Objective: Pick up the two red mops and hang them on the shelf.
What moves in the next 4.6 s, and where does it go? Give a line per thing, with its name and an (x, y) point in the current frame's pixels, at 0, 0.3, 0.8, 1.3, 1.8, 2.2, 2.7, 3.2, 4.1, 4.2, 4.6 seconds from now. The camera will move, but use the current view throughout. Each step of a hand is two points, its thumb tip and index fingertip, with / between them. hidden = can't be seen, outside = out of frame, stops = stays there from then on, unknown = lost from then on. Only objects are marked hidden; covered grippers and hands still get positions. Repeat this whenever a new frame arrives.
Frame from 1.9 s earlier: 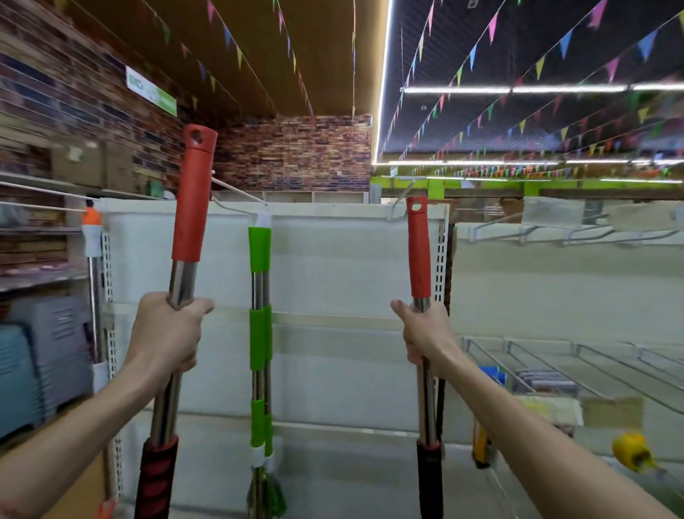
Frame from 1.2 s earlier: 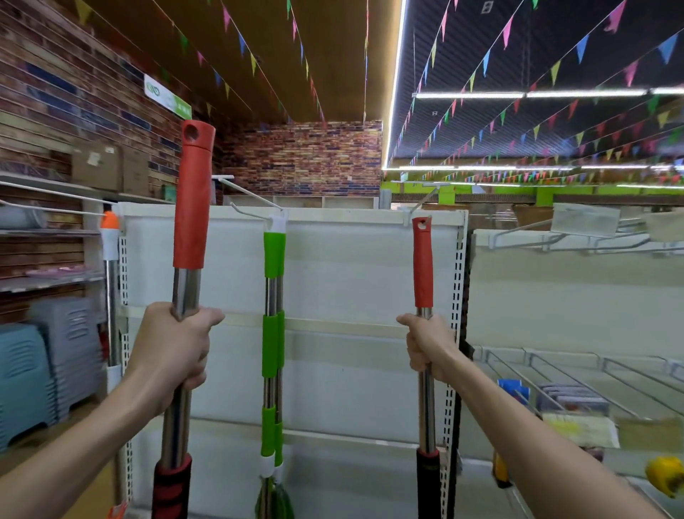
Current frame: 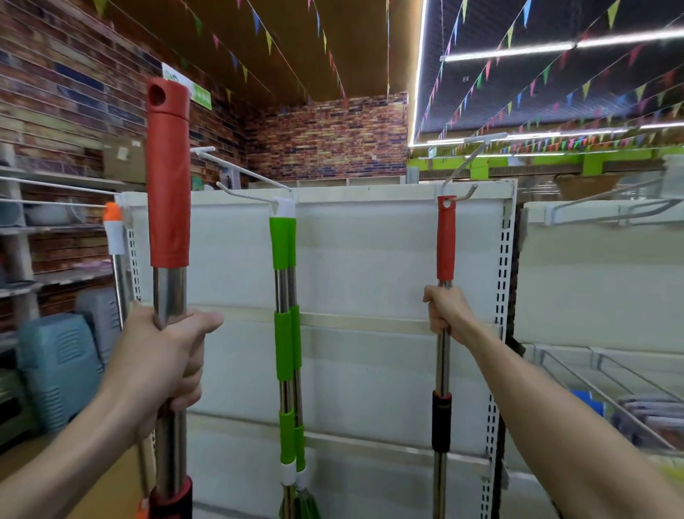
red mop with plain black grip: (442, 362) (440, 365) (440, 384) (440, 384) (440, 384) (440, 384) (440, 384) (440, 384) hidden hidden hidden
red mop with red-striped black grip: (171, 423) (176, 429) (256, 448) (382, 485) (443, 461) (471, 445) (471, 422) (454, 392) (446, 354) stops
left hand: (221, 313)/(180, 341) (230, 317)/(185, 345) (310, 328)/(273, 352) (428, 359)/(416, 373) (455, 355)/(441, 348) (397, 316)/(388, 305) (371, 303)/(365, 296) (325, 304)/(319, 300) (303, 308)/(299, 305) stops
right hand: (429, 303)/(439, 298) (428, 290)/(428, 295) (436, 284)/(444, 275) (363, 219)/(372, 241) (408, 226)/(422, 255) (441, 232)/(447, 262) (449, 233)/(454, 263) (442, 231)/(444, 264) (436, 230)/(437, 267) (435, 230)/(439, 268) (428, 244)/(449, 283)

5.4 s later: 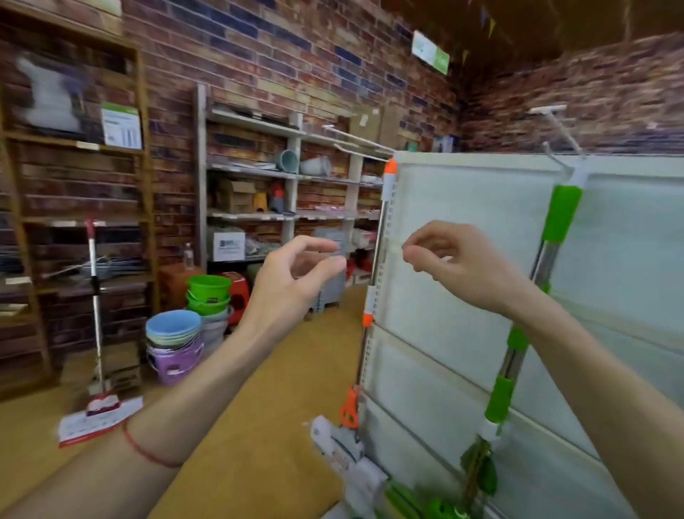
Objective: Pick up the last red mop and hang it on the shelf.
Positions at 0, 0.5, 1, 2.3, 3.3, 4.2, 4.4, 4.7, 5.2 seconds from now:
red mop with striped grip and packaged sponge head: (95, 273) (95, 273) (95, 273) (95, 273) (95, 269) (97, 244) (109, 236) (136, 234) (193, 248)
left hand: (342, 257)/(342, 251) (74, 273)/(77, 267) (51, 258)/(49, 254) (56, 224)/(56, 226) (65, 231)/(63, 234) (70, 210)/(71, 211) (82, 204)/(83, 204) (125, 208)/(128, 208) (185, 213)/(187, 211)
right hand: (403, 250)/(402, 256) (131, 263)/(140, 267) (98, 251)/(100, 254) (85, 235)/(91, 240) (87, 248)/(88, 249) (89, 220)/(91, 220) (104, 210)/(104, 211) (133, 204)/(131, 204) (187, 209)/(182, 208)

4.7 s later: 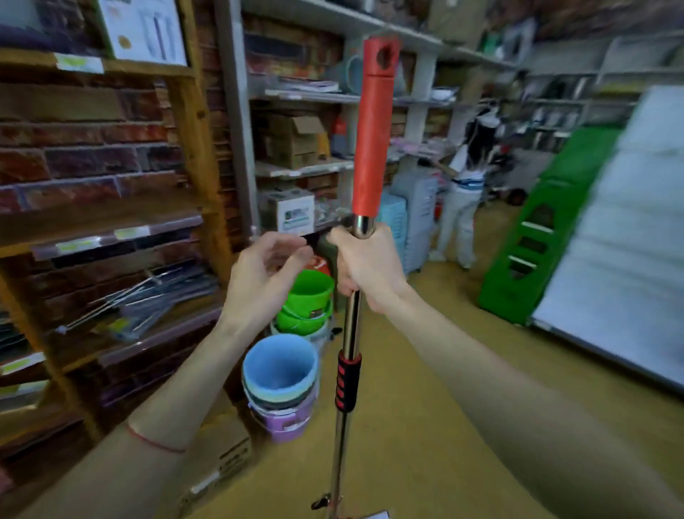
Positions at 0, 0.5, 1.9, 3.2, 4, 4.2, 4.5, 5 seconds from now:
red mop with striped grip and packaged sponge head: (352, 326) outside hidden hidden hidden hidden hidden hidden
left hand: (306, 252)/(307, 248) (644, 287)/(644, 281) unknown
right hand: (331, 239)/(349, 250) outside unknown

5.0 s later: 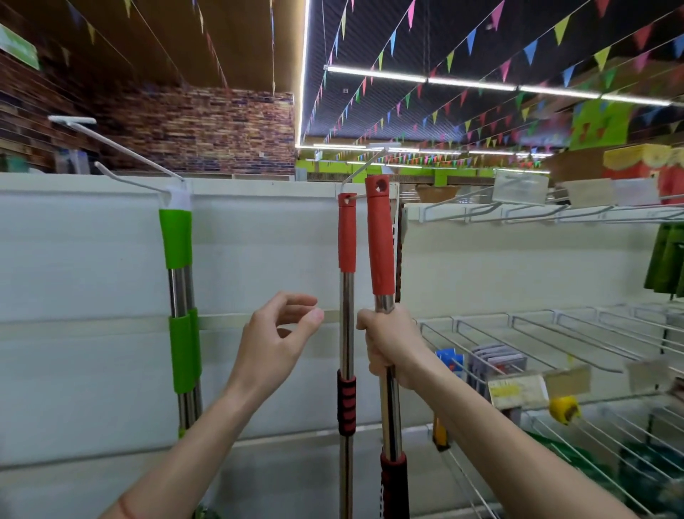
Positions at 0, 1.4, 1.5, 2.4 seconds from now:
red mop with striped grip and packaged sponge head: (390, 407) (356, 362) stops
left hand: (319, 308)/(315, 302) (300, 327)/(298, 322) (301, 328)/(300, 323) (294, 339)/(294, 335)
right hand: (361, 324)/(370, 325) (341, 304)/(342, 301) (339, 302)/(339, 300) (353, 307)/(357, 300)

